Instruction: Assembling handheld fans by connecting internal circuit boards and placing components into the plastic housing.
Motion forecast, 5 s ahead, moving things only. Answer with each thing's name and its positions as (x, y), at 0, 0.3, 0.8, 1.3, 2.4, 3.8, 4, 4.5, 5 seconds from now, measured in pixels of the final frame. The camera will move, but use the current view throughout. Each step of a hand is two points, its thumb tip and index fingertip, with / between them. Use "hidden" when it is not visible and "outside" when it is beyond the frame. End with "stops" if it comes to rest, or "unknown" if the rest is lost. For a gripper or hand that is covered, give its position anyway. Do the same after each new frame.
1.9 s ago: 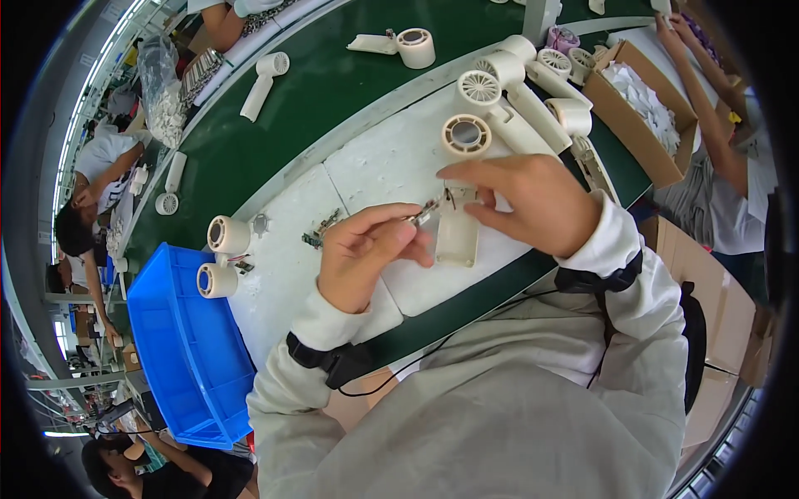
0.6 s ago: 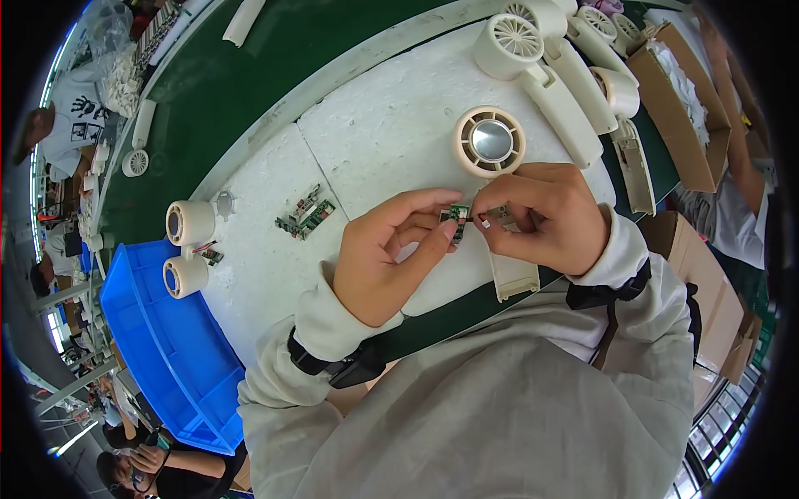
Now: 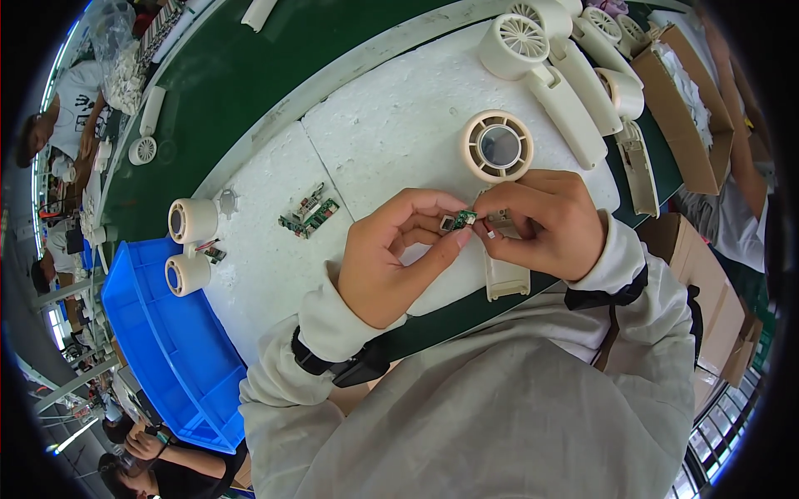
cream handheld fan housing: (501, 197) (501, 193) (501, 193) (500, 193) (506, 181) (502, 188) (500, 190) (498, 187) (498, 205)
small green circuit board: (458, 221) (438, 202) (453, 214) (455, 215) (469, 211) (473, 231) (475, 240) (470, 227) (479, 244)
left hand: (459, 245)/(461, 206) (444, 228)/(440, 190) (458, 239)/(455, 195) (457, 237)/(458, 198) (454, 234)/(469, 195) (454, 240)/(474, 204) (458, 250)/(479, 218) (454, 241)/(476, 209) (460, 257)/(480, 224)
right hand: (495, 233)/(482, 215) (492, 229)/(477, 215) (493, 230)/(478, 219) (492, 234)/(479, 220) (505, 222)/(496, 204) (500, 232)/(495, 215) (499, 241)/(497, 223) (493, 239)/(490, 222) (496, 253)/(492, 235)

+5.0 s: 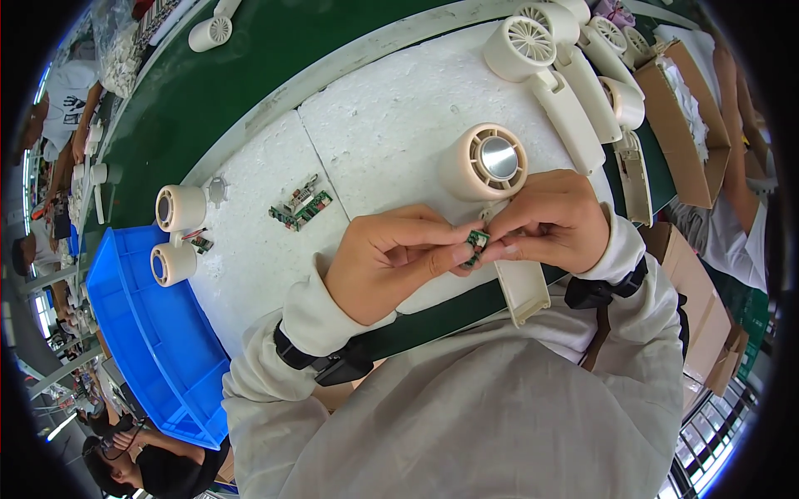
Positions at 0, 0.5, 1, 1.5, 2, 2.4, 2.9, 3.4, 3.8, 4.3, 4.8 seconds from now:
cream handheld fan housing: (497, 206) (517, 220) (532, 236) (524, 232) (501, 173) (498, 187) (499, 190) (504, 195) (500, 196) (511, 214) (523, 193)
small green circuit board: (476, 245) (479, 266) (472, 259) (450, 249) (440, 193) (448, 204) (463, 206) (466, 209) (462, 208) (461, 229) (470, 202)
left hand: (456, 257)/(478, 224) (456, 278)/(482, 250) (456, 268)/(478, 248) (433, 258)/(452, 243) (431, 203)/(434, 174) (441, 215)/(447, 184) (445, 224)/(462, 193) (447, 232)/(463, 199) (441, 230)/(459, 200) (446, 250)/(462, 219) (465, 244)/(465, 179)
right hand: (493, 254)/(489, 235) (504, 276)/(499, 257) (502, 273)/(492, 257) (478, 258)/(475, 243) (487, 216)/(469, 197) (493, 218)/(485, 202) (495, 215)/(494, 204) (493, 219)/(493, 209) (488, 222)/(487, 212) (492, 232)/(491, 224) (493, 220)/(496, 212)

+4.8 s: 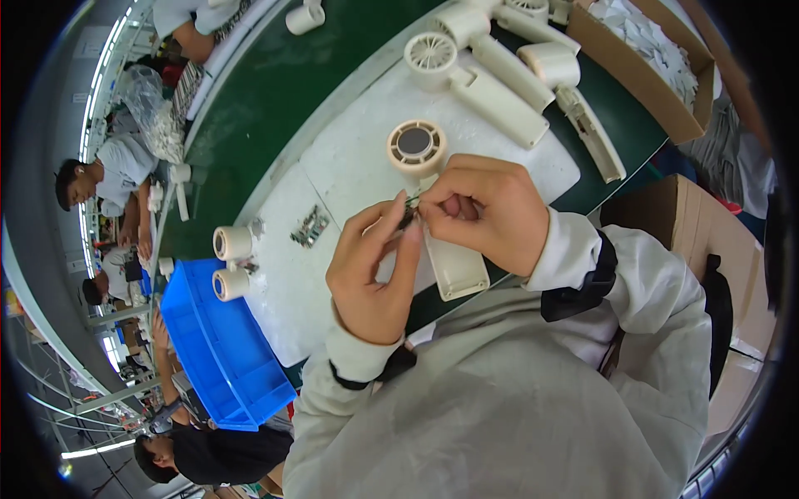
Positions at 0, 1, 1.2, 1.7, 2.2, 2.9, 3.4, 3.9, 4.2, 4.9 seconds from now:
cream handheld fan housing: (429, 187) hidden hidden (342, 4) stops
cream handheld fan housing: (307, 15) (309, 7) (321, 2) outside (407, 144) (424, 172) (437, 197) (460, 194) (466, 201) (467, 197)
left hand: (421, 240)/(396, 189) (308, 20)/(275, 7) (331, 12)/(308, 2) (303, 26)/(273, 4) (364, 151)/(368, 108) (416, 209)/(395, 207) (426, 222)/(400, 220) (404, 260)/(395, 251) (318, 242)/(309, 221) (310, 235)/(317, 209)
right hand: (434, 216)/(434, 208) (418, 217)/(426, 205) (423, 218)/(430, 205) (426, 207)/(423, 186) (430, 155)/(407, 117) (427, 206)/(413, 183) (443, 224)/(440, 210) (463, 229)/(457, 220) (467, 234)/(463, 222) (464, 225)/(459, 218)

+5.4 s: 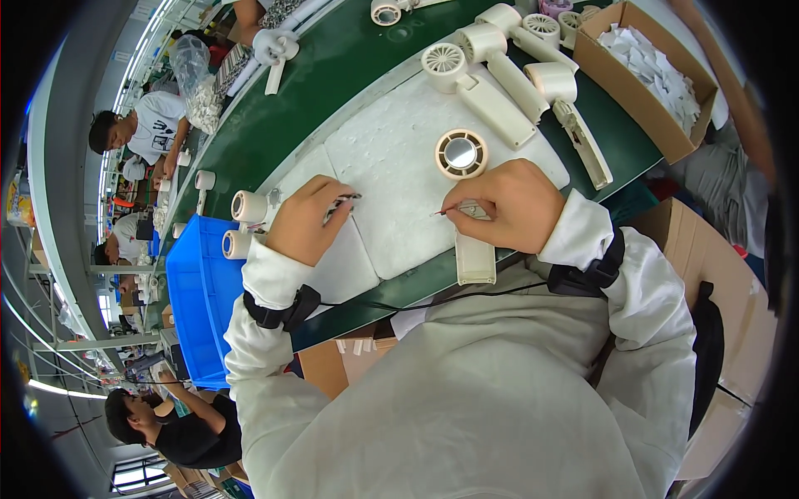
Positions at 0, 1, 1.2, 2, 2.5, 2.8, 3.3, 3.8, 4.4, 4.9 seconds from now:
small green circuit board: (342, 201) (419, 203) (421, 208) (435, 213) (414, 195) (436, 204) (437, 204) (438, 210) (439, 218) (439, 200)
small green circuit board: (331, 213) (366, 224) stops
left hand: (346, 212)/(355, 194) (419, 213)/(425, 188) (422, 222)/(429, 195) (434, 228)/(444, 201) (419, 210)/(418, 181) (438, 223)/(443, 190) (432, 221)/(441, 192) (430, 224)/(441, 197) (434, 230)/(447, 205) (435, 209)/(446, 189)
right hand: (458, 220)/(456, 209) (477, 228)/(462, 219) (483, 232)/(461, 223) (468, 220)/(462, 208) (465, 216)/(459, 202) (466, 210)/(462, 197) unknown

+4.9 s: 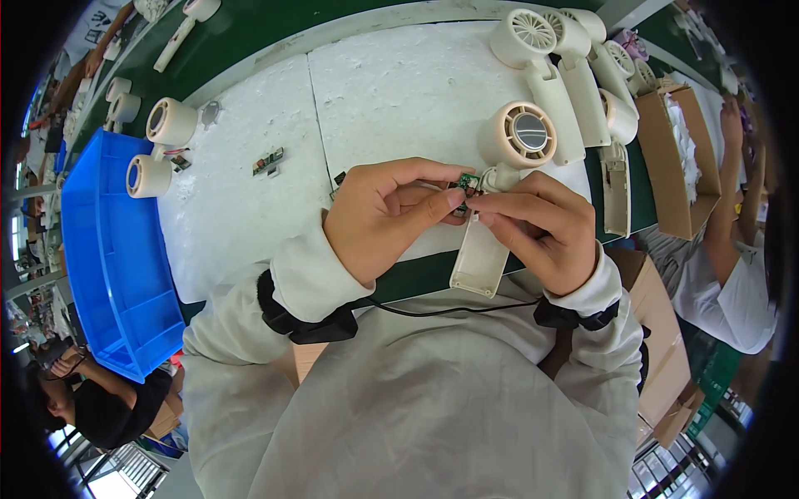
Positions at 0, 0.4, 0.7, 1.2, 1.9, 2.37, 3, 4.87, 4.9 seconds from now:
cream handheld fan housing: (499, 187) (504, 190) (506, 190) (505, 192) (501, 186) (506, 185) (598, 177) hidden hidden
small green circuit board: (467, 191) (481, 196) (485, 195) (487, 201) (488, 184) (479, 150) (465, 106) hidden hidden
cream handheld fan housing: (186, 27) (186, 27) (186, 27) (186, 27) (186, 27) (186, 27) (186, 27) (535, 205) (534, 204)
left hand: (455, 199)/(469, 175) (463, 210)/(481, 184) (464, 213)/(487, 182) (458, 214)/(488, 184) (454, 205)/(488, 174) (455, 205)/(492, 168) (472, 113)/(473, 84) (447, 190)/(412, 181) (450, 202)/(416, 193)
right hand: (492, 220)/(476, 201) (502, 208)/(504, 197) (511, 210)/(512, 199) (507, 209)/(510, 198) (496, 200)/(506, 193) (497, 192)/(506, 183) (551, 166)/(562, 155) (493, 186)/(490, 138) (492, 188)/(491, 140)

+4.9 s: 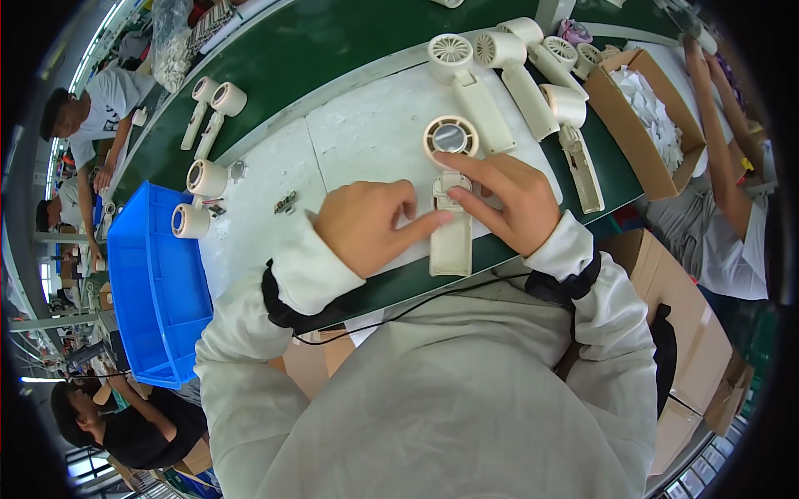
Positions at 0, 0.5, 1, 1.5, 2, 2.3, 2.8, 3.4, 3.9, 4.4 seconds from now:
small green circuit board: (345, 214) (345, 214) (345, 214) (348, 215) (420, 190) (433, 196) (439, 208) (434, 214) (440, 215) (436, 200)
cream handheld fan housing: (451, 187) (470, 199) (471, 219) (472, 203) (469, 207) (476, 207) (478, 204) (469, 204) (472, 206) (468, 196)
left hand: (428, 215)/(400, 213) (419, 238)/(407, 239) (440, 251)/(416, 254) (343, 226)/(352, 204) (413, 203)/(425, 182) (420, 210)/(431, 185) (426, 222)/(440, 197) (423, 221)/(440, 201) (428, 223)/(445, 204) (425, 203)/(438, 184)
right hand: (461, 197)/(443, 156) (453, 223)/(434, 199) (457, 244)/(455, 229) (461, 224)/(459, 213) (461, 224)/(457, 209) (467, 225)/(461, 208) (465, 221)/(464, 206) (460, 219)/(456, 206) stops

